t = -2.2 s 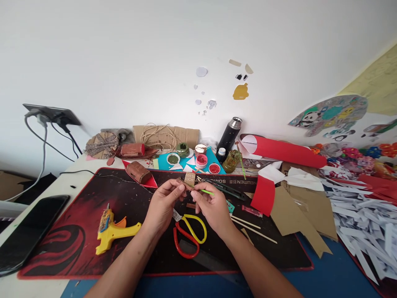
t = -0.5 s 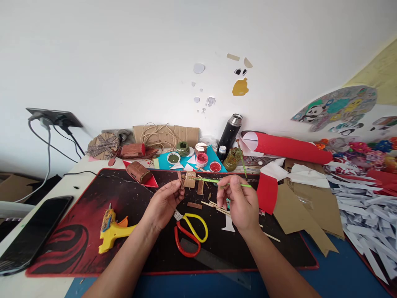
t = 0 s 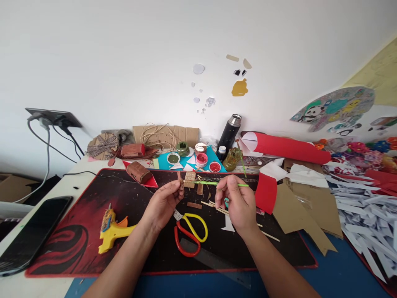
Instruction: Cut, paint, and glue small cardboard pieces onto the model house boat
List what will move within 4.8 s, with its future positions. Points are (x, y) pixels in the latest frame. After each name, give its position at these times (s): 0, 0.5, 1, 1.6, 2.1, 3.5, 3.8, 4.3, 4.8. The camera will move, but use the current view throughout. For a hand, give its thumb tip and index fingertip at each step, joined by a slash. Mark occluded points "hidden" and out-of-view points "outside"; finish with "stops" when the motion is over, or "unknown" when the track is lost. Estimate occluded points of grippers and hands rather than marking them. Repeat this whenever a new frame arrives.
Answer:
green-handled paintbrush: (216, 184) (218, 179) (216, 181) (218, 185) (219, 183) (219, 188) (218, 183) (218, 180) (234, 180)
small brown cardboard strip: (179, 178) (181, 179) (179, 179) (179, 178) (180, 179) (179, 179) (181, 179) (185, 184) (175, 178)
left hand: (182, 183)/(181, 183) (182, 184)/(182, 185) (182, 184)/(181, 185) (184, 184)/(181, 184) (184, 185)/(182, 183) (184, 184)/(181, 183) (186, 185)/(182, 185) (189, 188)/(187, 191) (180, 185)/(174, 181)
right hand: (229, 174)/(218, 188) (232, 173)/(220, 185) (230, 174)/(219, 188) (233, 175)/(222, 191) (232, 175)/(222, 191) (232, 178)/(223, 195) (233, 175)/(221, 189) (233, 173)/(221, 185) (255, 175)/(238, 185)

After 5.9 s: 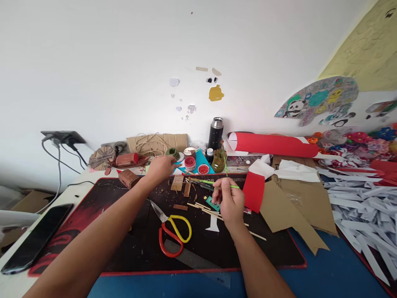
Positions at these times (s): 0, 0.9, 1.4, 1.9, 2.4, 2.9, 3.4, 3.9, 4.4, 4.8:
green-handled paintbrush: (212, 183) (211, 185) (210, 185) (201, 161) (195, 146) (195, 146) (195, 145) (198, 145) (186, 173) (183, 175)
small brown cardboard strip: (181, 207) (183, 210) (182, 200) (170, 182) (165, 180) (167, 181) (167, 181) (162, 179) stops
left hand: (177, 165)/(176, 165) (180, 206)/(182, 207) (179, 203)/(178, 204) (173, 185)/(172, 186) (167, 181)/(170, 185) (169, 183)/(171, 187) (170, 183)/(172, 187) (163, 180)/(168, 186) stops
right hand: (225, 178)/(215, 187) (224, 178)/(214, 188) (223, 178)/(214, 187) (202, 152)/(199, 164) (194, 137)/(194, 148) (194, 138)/(194, 149) (194, 138)/(195, 149) (199, 136)/(199, 147) (193, 162)/(192, 177) (188, 164)/(189, 179)

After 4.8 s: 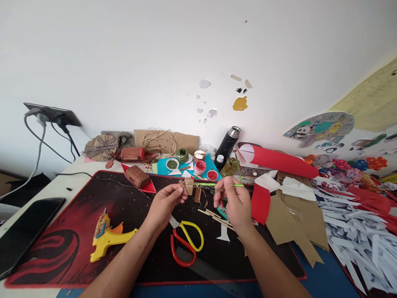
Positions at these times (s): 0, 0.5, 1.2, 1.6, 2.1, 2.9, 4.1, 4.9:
green-handled paintbrush: (215, 185) (216, 186) (215, 188) (217, 190) (218, 194) (218, 195) (201, 195) (215, 192)
right hand: (227, 176)/(217, 189) (227, 177)/(218, 190) (229, 181)/(219, 195) (230, 182)/(219, 196) (230, 184)/(222, 199) (230, 186)/(221, 201) (189, 198)/(189, 200) (219, 188)/(211, 197)

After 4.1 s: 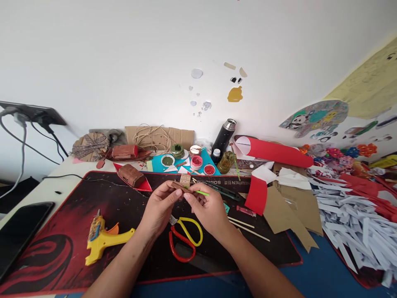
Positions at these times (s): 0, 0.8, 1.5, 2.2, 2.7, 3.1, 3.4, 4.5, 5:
green-handled paintbrush: (197, 191) (212, 187) (212, 185) (214, 188) (215, 193) stops
small brown cardboard strip: (179, 187) (178, 181) (176, 181) (175, 181) (175, 181) (173, 181) stops
left hand: (183, 190)/(182, 190) (181, 188)/(179, 189) (178, 186)/(178, 187) (177, 187)/(177, 187) (177, 186)/(176, 185) stops
right hand: (185, 194)/(186, 196) (216, 182)/(208, 192) (222, 181)/(209, 194) (226, 182)/(214, 198) (229, 185)/(216, 202) stops

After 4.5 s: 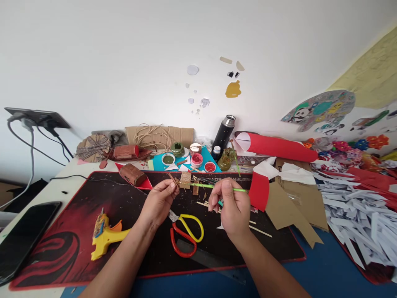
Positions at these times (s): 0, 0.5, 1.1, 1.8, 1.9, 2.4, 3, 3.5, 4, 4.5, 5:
green-handled paintbrush: (212, 187) (212, 188) (213, 190) (216, 186) (213, 184) (216, 187) (228, 203) (228, 206) (223, 207) (220, 207) (218, 208)
small brown cardboard strip: (172, 179) (171, 178) (172, 178) (173, 178) (173, 178) (171, 176) (183, 160) (186, 161) stops
left hand: (176, 183)/(174, 183) (175, 183)/(174, 182) (175, 182)/(174, 182) (175, 181)/(174, 183) (175, 181)/(174, 182) (175, 180)/(172, 178) (177, 163)/(179, 164) (181, 163)/(181, 163) (184, 161)/(179, 165) stops
right hand: (226, 180)/(214, 195) (224, 181)/(213, 197) (226, 181)/(215, 198) (224, 183)/(211, 193) (219, 185)/(208, 192) (227, 187)/(216, 193) (238, 200)/(224, 206) (238, 202)/(223, 211) (231, 201)/(218, 212) (227, 202)/(214, 212) (225, 202)/(214, 214)

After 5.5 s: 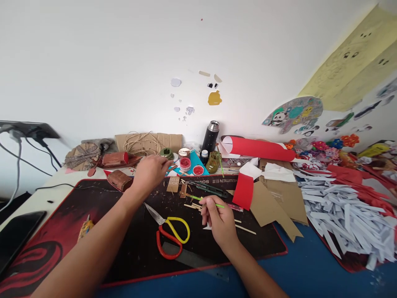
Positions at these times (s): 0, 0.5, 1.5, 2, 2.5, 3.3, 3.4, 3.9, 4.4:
green-handled paintbrush: (205, 201) (208, 179) (199, 166) (214, 156) (215, 154) (214, 155) (213, 155) (216, 153) (217, 157)
left hand: (170, 162)/(166, 168) (189, 183)/(191, 190) (205, 164)/(196, 170) (217, 158)/(209, 161) (214, 160)/(208, 158) (216, 159)/(206, 159) stops
right hand: (208, 197)/(198, 206) (208, 182)/(198, 180) (206, 207)/(196, 199) (203, 221)/(191, 222) (197, 224)/(187, 227) (196, 227)/(187, 231) (195, 227)/(187, 231) (195, 228)/(187, 235) (194, 228)/(187, 234)

